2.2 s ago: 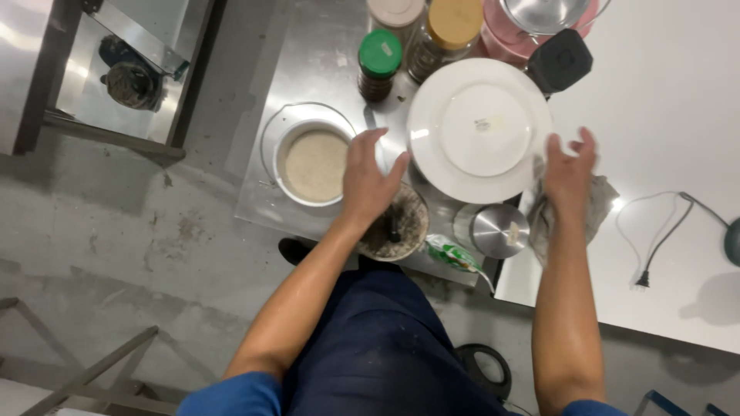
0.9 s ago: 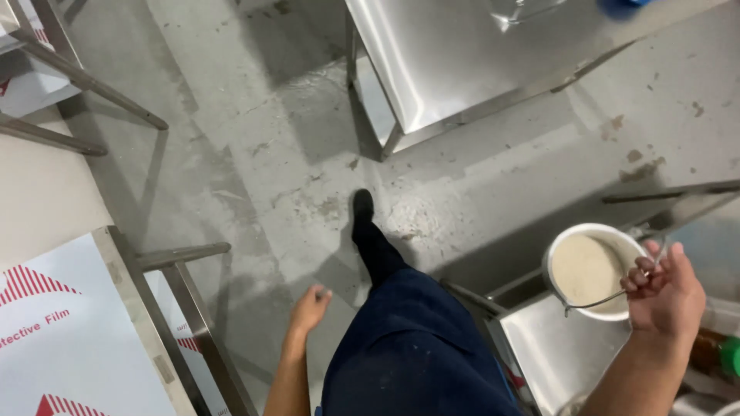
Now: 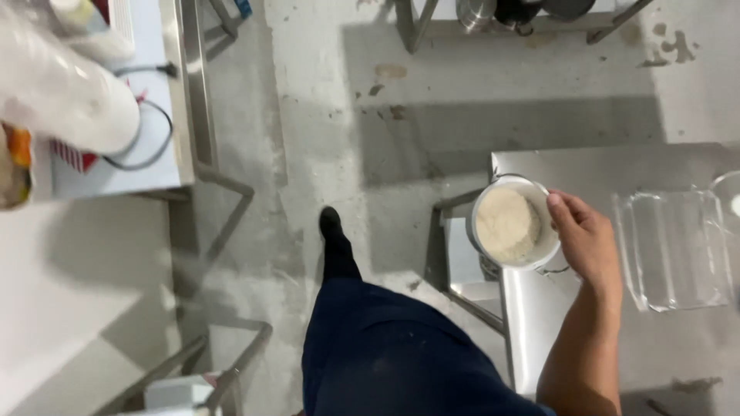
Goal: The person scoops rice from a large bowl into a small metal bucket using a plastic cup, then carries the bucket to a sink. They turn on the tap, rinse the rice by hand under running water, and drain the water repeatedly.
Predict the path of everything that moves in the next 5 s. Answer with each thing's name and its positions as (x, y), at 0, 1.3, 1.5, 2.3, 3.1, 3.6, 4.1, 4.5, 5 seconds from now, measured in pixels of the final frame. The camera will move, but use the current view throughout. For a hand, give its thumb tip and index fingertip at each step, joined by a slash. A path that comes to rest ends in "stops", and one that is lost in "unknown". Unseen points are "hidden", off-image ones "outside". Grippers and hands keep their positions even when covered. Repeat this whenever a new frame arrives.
small metal bucket of rice: (512, 222) outside outside outside outside outside outside outside outside
right hand: (550, 195)/(546, 190) outside outside outside outside outside outside outside outside

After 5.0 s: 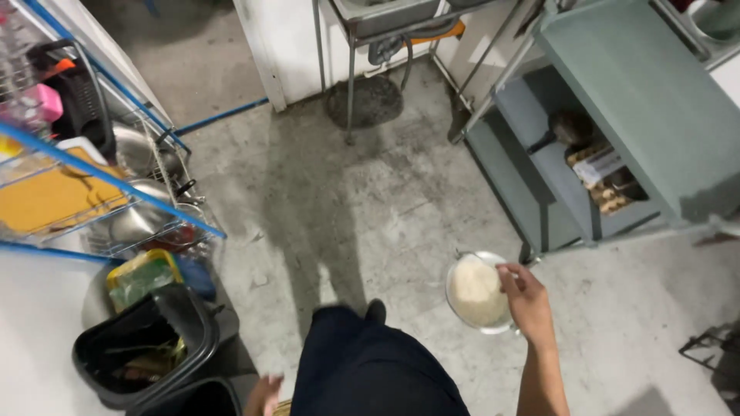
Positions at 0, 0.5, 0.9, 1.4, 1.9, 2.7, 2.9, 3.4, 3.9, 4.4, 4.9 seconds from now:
small metal bucket of rice: (482, 292) (467, 101) outside outside outside outside outside outside outside outside outside
left hand: (283, 376)/(280, 378) (313, 239)/(314, 250) (316, 62)/(315, 68) outside/(343, 2) outside outside outside unknown
right hand: (503, 271)/(498, 267) (492, 65)/(494, 65) outside outside outside outside outside outside outside outside outside

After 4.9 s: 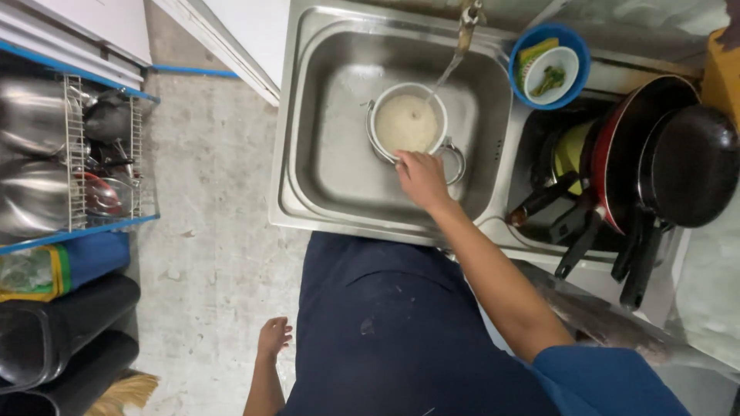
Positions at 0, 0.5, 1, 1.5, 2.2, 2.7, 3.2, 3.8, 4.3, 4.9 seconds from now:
left hand: (284, 315)/(286, 316) (283, 288)/(284, 288) (261, 318)/(264, 317) (281, 338)/(286, 337) (319, 353)/(319, 350) (337, 376)/(334, 374) (341, 367)/(336, 364) (344, 362)/(340, 359) stops
right hand: (398, 168)/(397, 156) (417, 188)/(415, 175) (399, 259)/(398, 250) (456, 344)/(456, 342) (456, 310)/(451, 300) (455, 330)/(451, 317) (461, 337)/(458, 322) (465, 339)/(461, 323) (465, 341)/(461, 324) (463, 347)/(459, 330)

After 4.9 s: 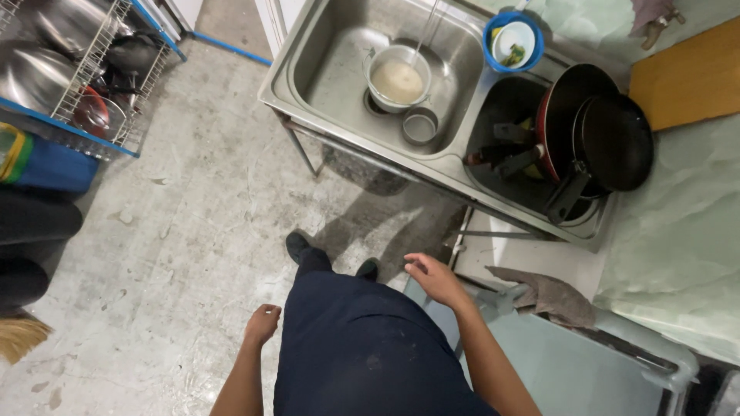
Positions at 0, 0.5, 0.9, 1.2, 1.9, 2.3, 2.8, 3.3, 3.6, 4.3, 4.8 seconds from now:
left hand: (280, 307)/(277, 310) (281, 309)/(279, 311) (282, 309)/(279, 311) (282, 310)/(281, 313) (278, 248)/(276, 251) (272, 229)/(271, 233) (280, 228)/(279, 233) (276, 225)/(275, 228) (272, 218)/(271, 222) (274, 231)/(273, 234) (273, 233)/(272, 237)
right hand: (407, 268)/(406, 258) (407, 268)/(407, 258) (406, 267)/(405, 257) (399, 260)/(398, 250) (387, 200)/(386, 192) (386, 170)/(385, 163) (388, 147)/(385, 140) (387, 147)/(386, 140) (384, 160)/(384, 152) (373, 163)/(373, 153) (378, 167)/(377, 156)

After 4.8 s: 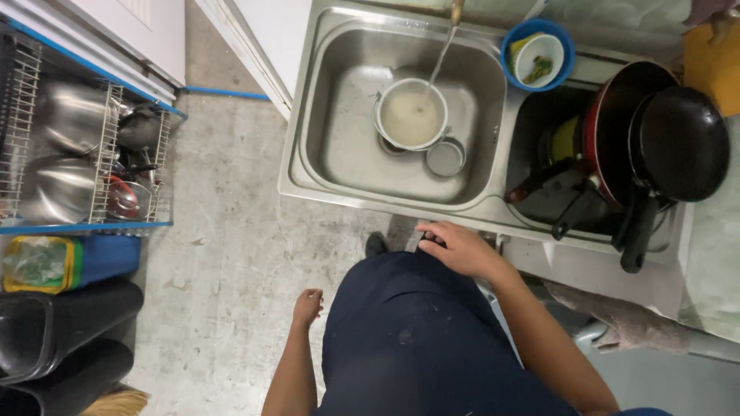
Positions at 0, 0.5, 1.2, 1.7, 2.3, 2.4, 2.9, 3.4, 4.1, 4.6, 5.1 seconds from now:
left hand: (322, 289)/(321, 291) (303, 249)/(296, 243) (351, 169)/(340, 153) (353, 169)/(343, 154) (351, 171)/(343, 158) (351, 170)/(344, 157) (351, 169)/(345, 157) (351, 167)/(345, 158) (351, 166)/(347, 159) (352, 173)/(347, 166) (351, 171)/(348, 165)
right hand: (422, 246)/(417, 228) (436, 225)/(435, 208) (400, 132)/(409, 99) (398, 141)/(396, 104) (397, 126)/(397, 112) (395, 131)/(388, 111) (407, 135)/(403, 127) (425, 143)/(399, 111) (405, 126)/(407, 114) (414, 144)/(411, 140) unknown

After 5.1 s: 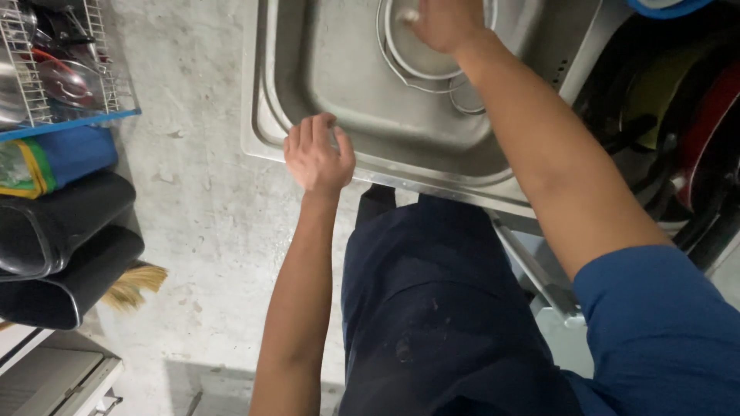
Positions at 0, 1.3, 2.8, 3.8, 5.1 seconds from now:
left hand: (338, 128)/(333, 120) (337, 126)/(336, 125) outside (367, 118)/(351, 109) (366, 114)/(349, 124)

